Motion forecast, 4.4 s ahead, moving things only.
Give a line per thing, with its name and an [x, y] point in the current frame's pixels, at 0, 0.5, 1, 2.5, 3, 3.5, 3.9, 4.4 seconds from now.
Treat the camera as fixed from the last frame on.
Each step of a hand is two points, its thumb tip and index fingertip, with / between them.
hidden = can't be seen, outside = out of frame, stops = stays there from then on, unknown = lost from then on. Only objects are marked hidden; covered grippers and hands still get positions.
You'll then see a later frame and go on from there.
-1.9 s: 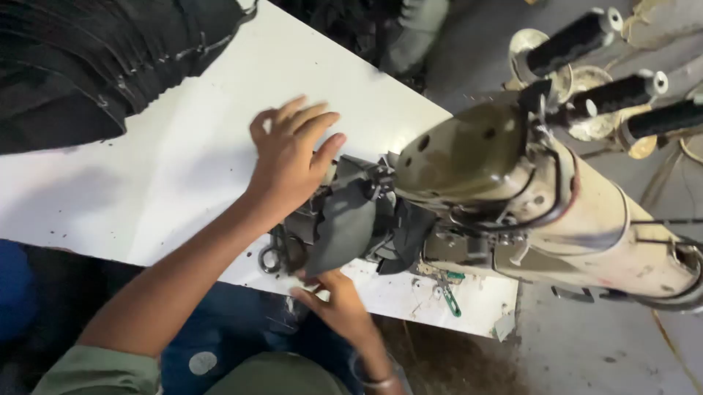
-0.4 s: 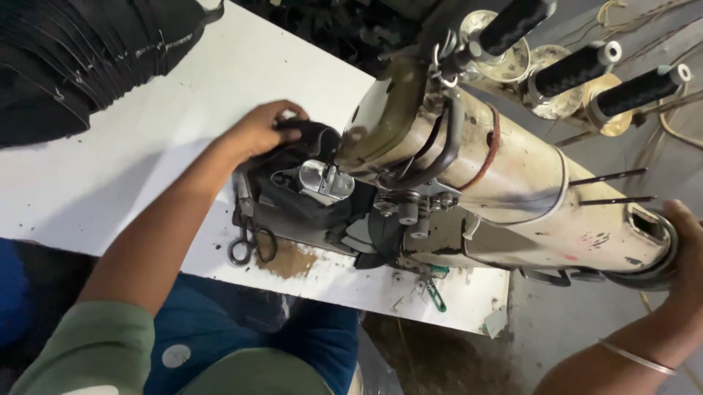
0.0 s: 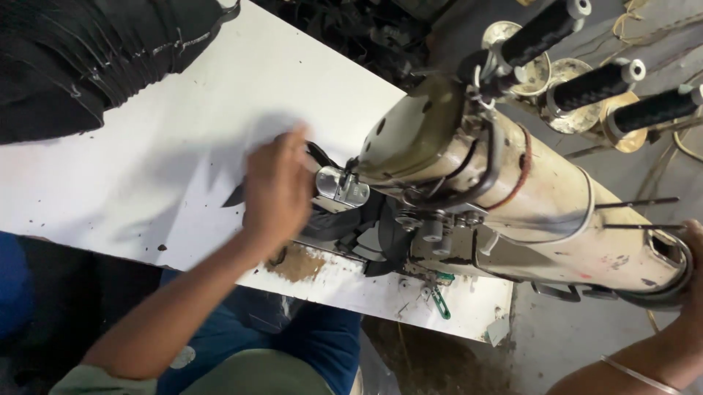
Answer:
black shoe upper: [316, 219] [293, 207] stops
green-handled thread snips: [438, 300] [438, 300] [438, 300] [438, 300] [438, 300] [460, 313] [449, 292] [380, 229]
small silver bobbin cover cap: [328, 181] [321, 183] [332, 185] [342, 270] [319, 258] stops
sewing machine handwheel: [676, 274] [678, 280] [691, 290] [682, 283] stops
left hand: [307, 161]/[308, 129] [328, 182]/[341, 162] [320, 198]/[319, 184] [314, 261]/[314, 247] [256, 269]/[255, 259] [208, 223]/[203, 220] [210, 225]/[207, 222] [208, 228]/[205, 226]
right hand: [687, 232]/[674, 247] [699, 246]/[684, 249] outside/[691, 259] [339, 277]/[341, 276] [379, 281]/[383, 273] [460, 320]/[469, 316] [472, 309]/[474, 301] [402, 248]/[422, 243]

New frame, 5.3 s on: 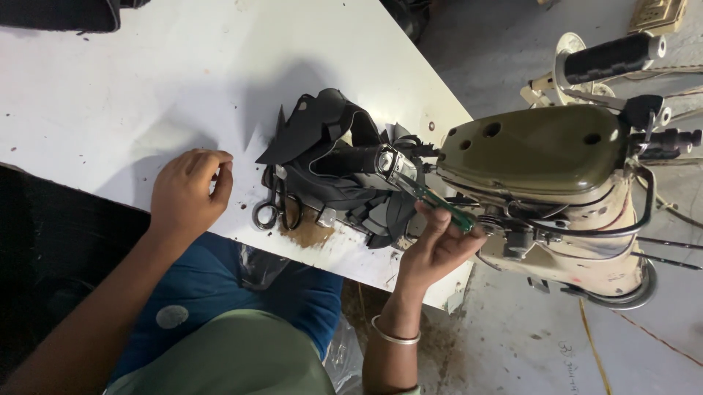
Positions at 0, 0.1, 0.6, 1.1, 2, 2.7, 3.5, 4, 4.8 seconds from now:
green-handled thread snips: [437, 202] [438, 199] [437, 199] [434, 242] [414, 152] [403, 143] [407, 140] [424, 150] [431, 183]
right hand: [445, 213]/[461, 216] [446, 213]/[461, 214] [442, 208]/[454, 207] [455, 246]/[468, 244] [397, 158]/[428, 135] [383, 147]/[408, 128] [386, 143]/[415, 121] [402, 150]/[431, 128] [414, 181]/[436, 176]

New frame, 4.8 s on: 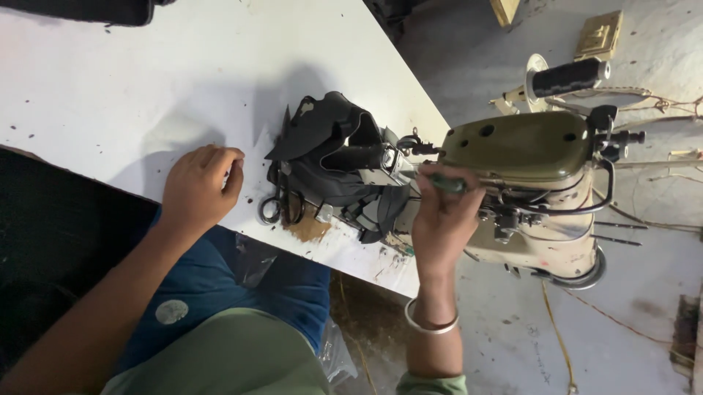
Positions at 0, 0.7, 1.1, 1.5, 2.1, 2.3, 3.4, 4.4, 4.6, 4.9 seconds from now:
green-handled thread snips: [439, 181] [438, 206] [430, 201] [421, 150] [417, 127] [437, 149] [438, 201] stops
right hand: [423, 180]/[445, 175] [424, 199]/[441, 199] [421, 198]/[442, 189] [401, 153]/[424, 143] [393, 140]/[422, 132] [409, 155]/[434, 144] [428, 198]/[443, 193] stops

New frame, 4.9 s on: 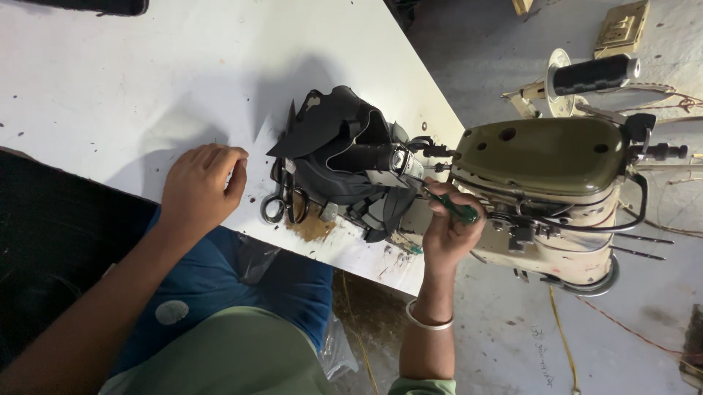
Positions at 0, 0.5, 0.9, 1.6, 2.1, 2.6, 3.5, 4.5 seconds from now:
green-handled thread snips: [450, 205] [451, 203] [446, 182] [429, 127] [432, 157] [449, 229] [414, 251] [400, 251]
left hand: [240, 162]/[240, 160] [241, 163]/[240, 159] [240, 164]/[238, 160] [240, 165]/[238, 161] [240, 164]/[241, 160] [248, 167]/[249, 162] [312, 260]/[313, 251] [322, 238]/[320, 227]
right hand: [439, 199]/[456, 196] [435, 198]/[454, 196] [429, 176]/[457, 166] [408, 138]/[436, 132] [413, 157]/[434, 151] [426, 231]/[444, 213] [413, 252]/[421, 253] [399, 271]/[395, 271]

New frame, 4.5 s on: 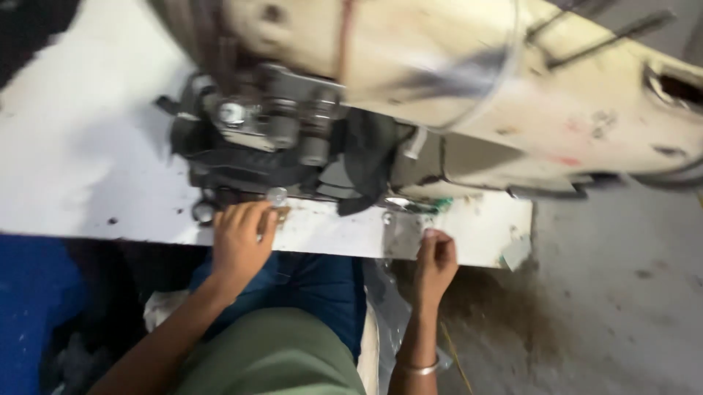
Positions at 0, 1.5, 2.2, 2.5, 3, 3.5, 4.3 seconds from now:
small metal bobbin: hidden hidden hidden hidden hidden [233, 240] [344, 242]
left hand: [271, 216]/[265, 204] [165, 173]/[162, 167] [183, 137]/[171, 118] [233, 118]/[225, 92] [246, 190]/[246, 167] [240, 246]/[236, 235] [338, 238]/[350, 242]
right hand: [428, 235]/[425, 235] [269, 121]/[248, 109] [231, 116]/[231, 101] [261, 132]/[259, 119] [315, 203]/[327, 201] [523, 181]/[520, 179] [361, 252]/[360, 248]

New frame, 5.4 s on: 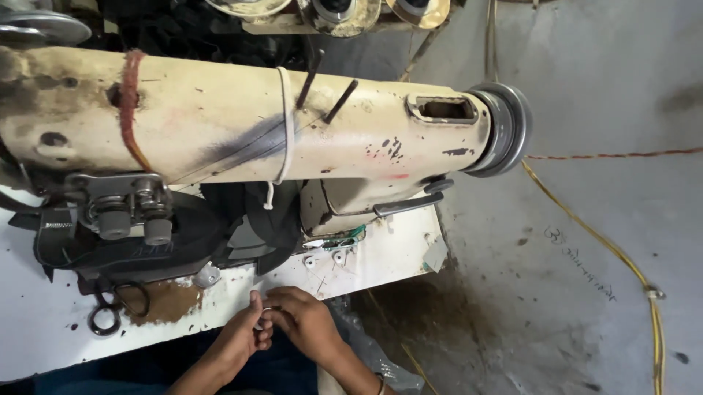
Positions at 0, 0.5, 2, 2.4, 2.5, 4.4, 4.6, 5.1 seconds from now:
small metal bobbin: [267, 311] [398, 227] hidden hidden hidden hidden hidden hidden
left hand: [253, 294]/[266, 320] [275, 315]/[286, 315] [204, 370]/[214, 361] [201, 381]/[209, 375] [200, 379]/[207, 372] unknown
right hand: [269, 315]/[269, 302] [399, 230]/[396, 220] [409, 195]/[410, 189] [395, 194]/[396, 189] [393, 194]/[395, 189] [410, 193]/[409, 181] [417, 198]/[417, 183] [419, 208]/[419, 192]

